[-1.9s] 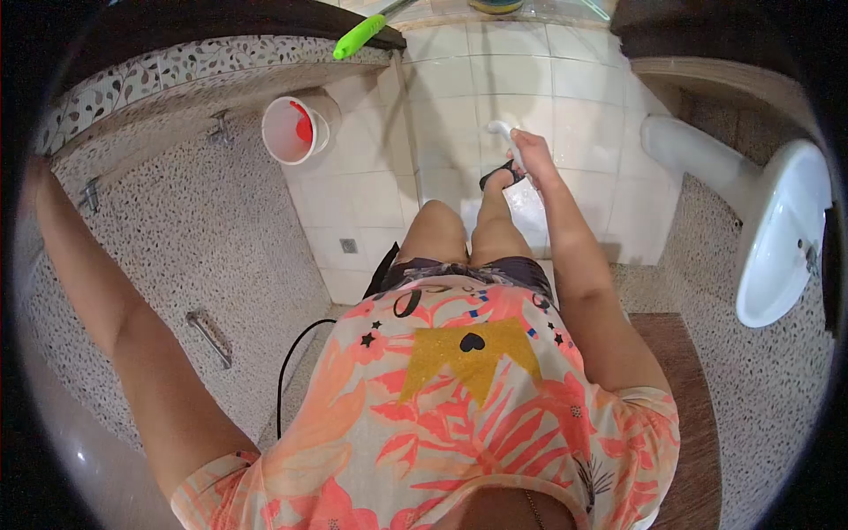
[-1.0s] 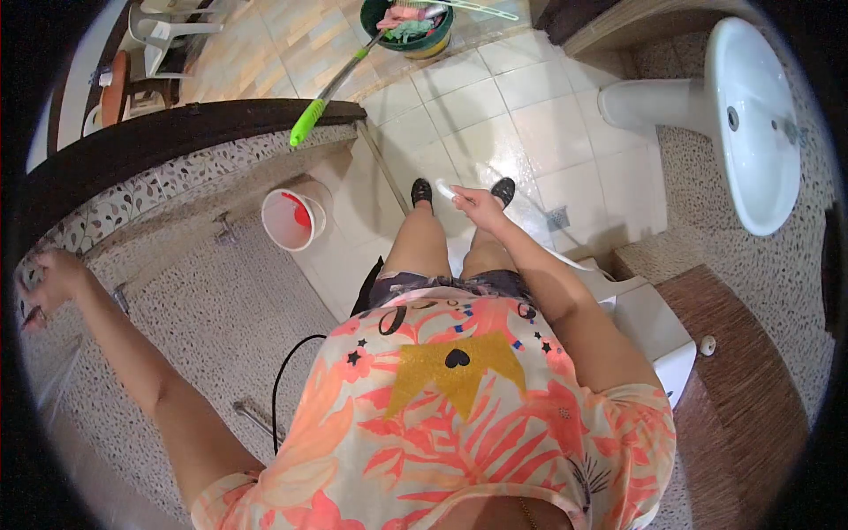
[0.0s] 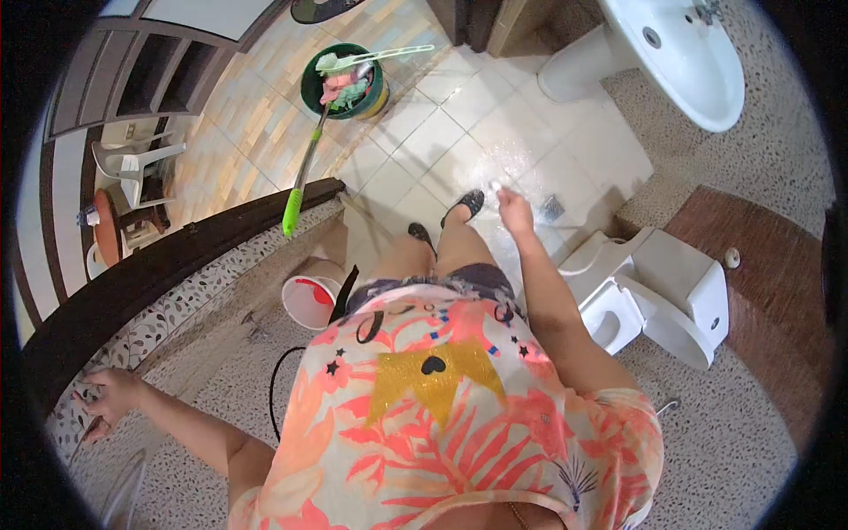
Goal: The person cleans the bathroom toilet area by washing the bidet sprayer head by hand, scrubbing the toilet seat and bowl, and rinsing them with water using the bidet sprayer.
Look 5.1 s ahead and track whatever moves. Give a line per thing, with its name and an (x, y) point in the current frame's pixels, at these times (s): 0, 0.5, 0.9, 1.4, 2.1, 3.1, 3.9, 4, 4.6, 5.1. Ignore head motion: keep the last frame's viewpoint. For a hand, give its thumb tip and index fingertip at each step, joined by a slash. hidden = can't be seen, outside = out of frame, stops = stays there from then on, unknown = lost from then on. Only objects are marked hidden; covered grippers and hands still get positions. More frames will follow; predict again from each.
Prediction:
white bidet sprayer: (498, 191) (585, 174) (591, 173) (690, 181) (685, 238) (509, 379) (539, 323) (539, 349) (591, 444) (573, 453)
left hand: (81, 370)/(77, 387) (68, 373)/(67, 397) (553, 107)/(557, 104) (684, 176)/(678, 183) (683, 236)/(674, 234) (512, 380)/(512, 366) (536, 333)/(543, 312) (542, 354)/(543, 340) (590, 447)/(588, 431) (576, 457)/(572, 445)
right hand: (500, 192)/(501, 192) (583, 177)/(579, 175) (596, 181)/(591, 174) (697, 186)/(698, 182) (673, 265)/(672, 241) (500, 380)/(502, 374) (488, 307)/(490, 301) (495, 301)/(498, 295) (436, 311)/(435, 307) (423, 367)/(421, 362)

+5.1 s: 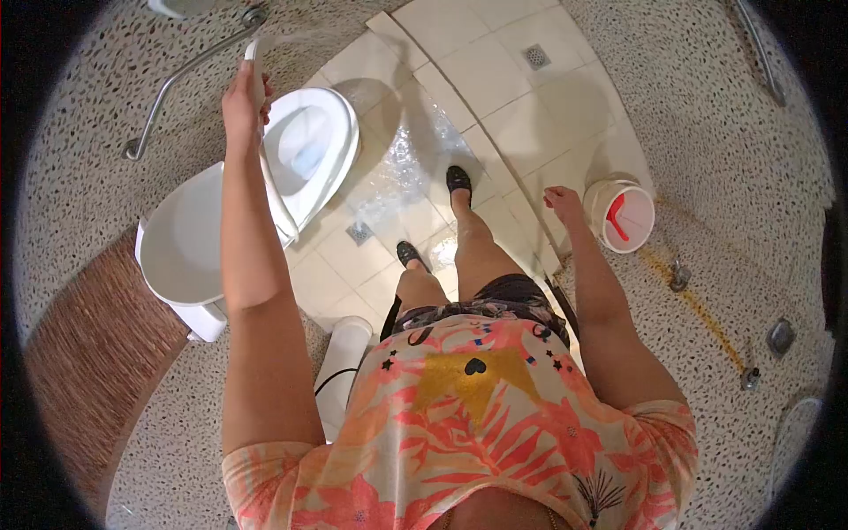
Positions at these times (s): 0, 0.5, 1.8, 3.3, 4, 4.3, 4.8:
white bidet sprayer: (254, 66) (365, 65) (358, 228) (404, 327) (404, 367) (375, 329) (305, 233)
left hand: (243, 65)/(265, 78) (364, 59)/(364, 88) (363, 234)/(353, 245) (411, 335)/(416, 326) (402, 376)/(396, 361) (380, 341)/(378, 331) (312, 239)/(313, 245)
right hand: (546, 193)/(545, 194) (557, 204)/(556, 208) (533, 328)/(537, 329) (496, 314)/(498, 311) (416, 298)/(414, 297) (411, 259)/(407, 264) (546, 200)/(544, 199)

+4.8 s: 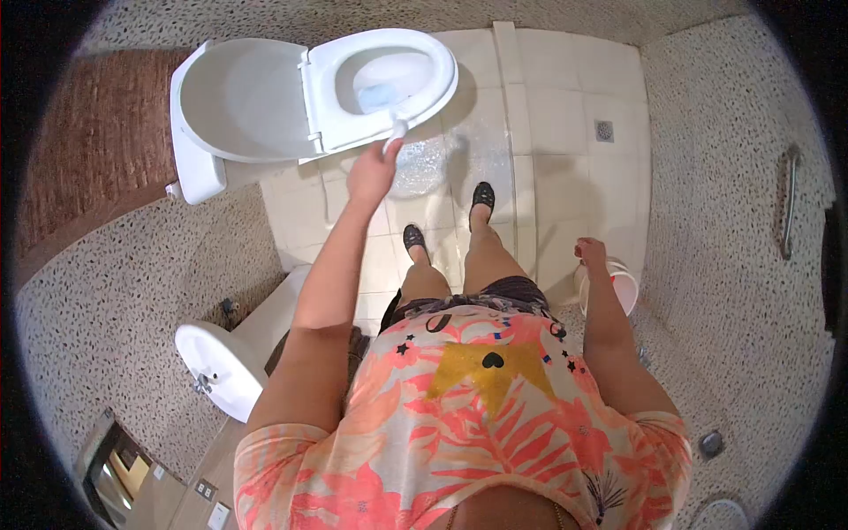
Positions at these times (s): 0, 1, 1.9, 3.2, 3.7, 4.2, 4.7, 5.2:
white bidet sprayer: (394, 138) (276, 178) (162, 239) outside (276, 57) (277, 46) (272, 28) (259, 7)
white toilet lid: (244, 102) (244, 102) (244, 102) (245, 100) (249, 101) (258, 89) (306, 74) (310, 72)
left hand: (402, 145)/(388, 155) (257, 182)/(271, 177) (176, 187)/(180, 191) (177, 90)/(177, 87) (197, 113)/(185, 116) (216, 104)/(202, 111) (293, 68)/(266, 63) (316, 69)/(290, 66)
right hand: (574, 240)/(572, 239) (312, 175)/(307, 162) (164, 246)/(174, 247) outside/(255, 8) (253, 60)/(263, 69) (276, 43)/(282, 51) (266, 27)/(272, 39) outside/(254, 10)

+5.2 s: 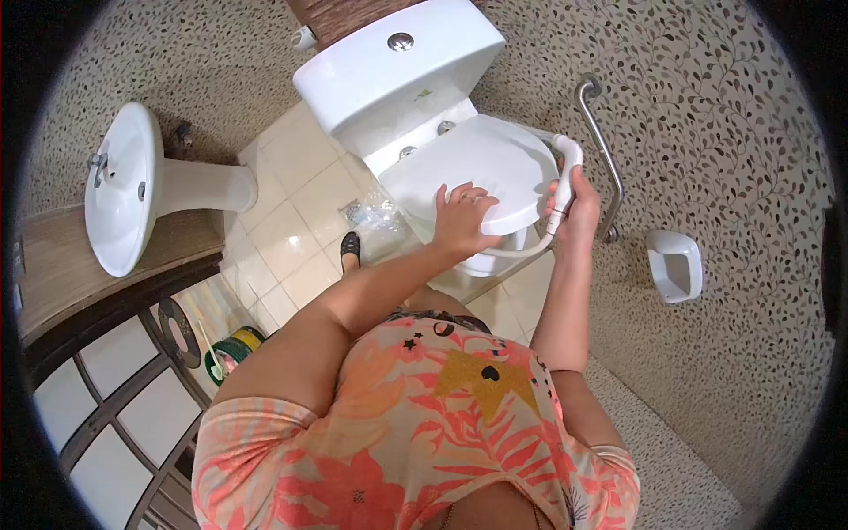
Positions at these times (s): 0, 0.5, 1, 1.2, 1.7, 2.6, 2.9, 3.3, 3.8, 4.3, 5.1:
white bidet sprayer: (566, 178) (550, 228) (484, 250) (547, 208) (524, 188) (580, 171) (584, 156) (574, 148) (557, 166) (585, 120) (428, 173)
white toilet lid: (474, 170) (474, 173) (485, 163) (478, 171) (471, 172) (487, 163) (486, 160) (483, 161) (484, 165) (483, 159) (491, 144)
left hand: (495, 241)/(494, 204) (498, 246)/(492, 208) (495, 225)/(492, 187) (495, 236)/(500, 202) (497, 242)/(499, 209) (494, 220)/(489, 182) (494, 218)/(488, 180) (493, 220)/(489, 179) (494, 221)/(488, 181) (493, 218)/(486, 179) (460, 207)/(462, 177)
right hand: (579, 168)/(562, 167) (567, 216)/(551, 221) (494, 267)/(482, 263) (554, 213)/(536, 212) (535, 176)/(515, 177) (588, 170)/(572, 165) (599, 160)/(578, 151) (587, 151)/(569, 149) (568, 156)/(551, 157) (598, 126)/(578, 121) (428, 184)/(419, 176)

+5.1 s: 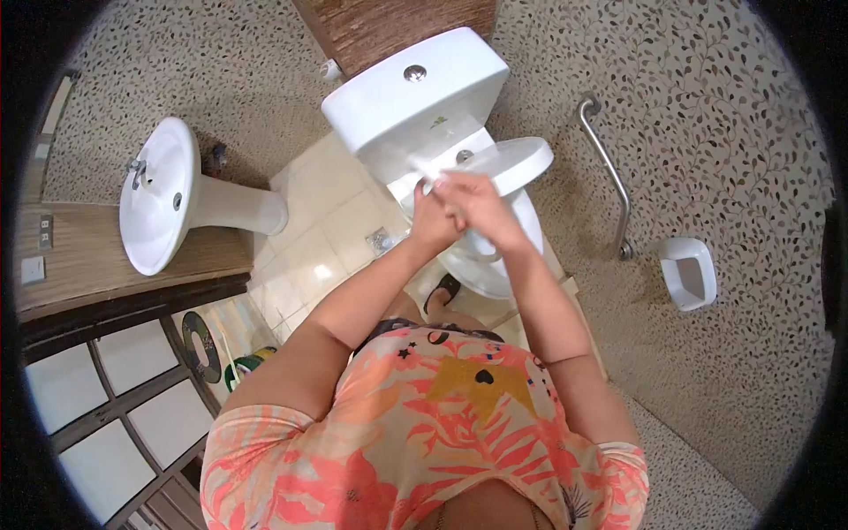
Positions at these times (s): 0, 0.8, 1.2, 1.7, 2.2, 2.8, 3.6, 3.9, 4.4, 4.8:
white bidet sprayer: (435, 179) (523, 152) (500, 152) (451, 265) (464, 260) (486, 288) (499, 239) (540, 210) (539, 214) (529, 197)
white toilet lid: (501, 164) (470, 131) (450, 131) stops
white toilet seat: (493, 244) (493, 244) (493, 244) (493, 244) (493, 244) (517, 248) (515, 189) (495, 168) (482, 163) (480, 161)
left hand: (469, 216)/(470, 189) (439, 154)/(434, 127) (424, 114)/(426, 117) (445, 263)/(431, 264) (453, 263)/(442, 264) (496, 257)/(491, 259) (483, 153)/(488, 129) (465, 121)/(468, 105) (456, 115)/(465, 103) (455, 115)/(466, 104)
right hand: (434, 187)/(427, 183) (519, 153)/(508, 152) (489, 153)/(476, 153) (512, 242)/(498, 232) (453, 269)/(442, 255) (486, 301)/(470, 302) (507, 258)/(481, 259) (543, 209)/(514, 208) (550, 214)/(523, 208) (546, 209)/(523, 202)

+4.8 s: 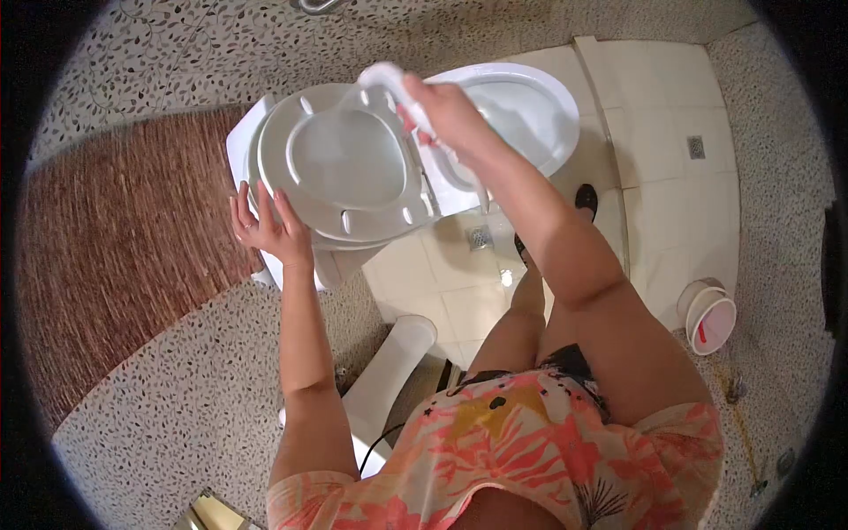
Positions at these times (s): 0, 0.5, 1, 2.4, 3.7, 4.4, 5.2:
white bidet sprayer: (404, 95) (448, 81) (316, 149) (477, 195) (575, 216) (545, 196) (619, 204)
right hand: (424, 72)/(414, 103) (453, 63)/(443, 93) (326, 137)/(339, 172) (487, 191)/(489, 205) (581, 197)/(568, 213) (552, 185)/(547, 190) (627, 186)/(614, 197)

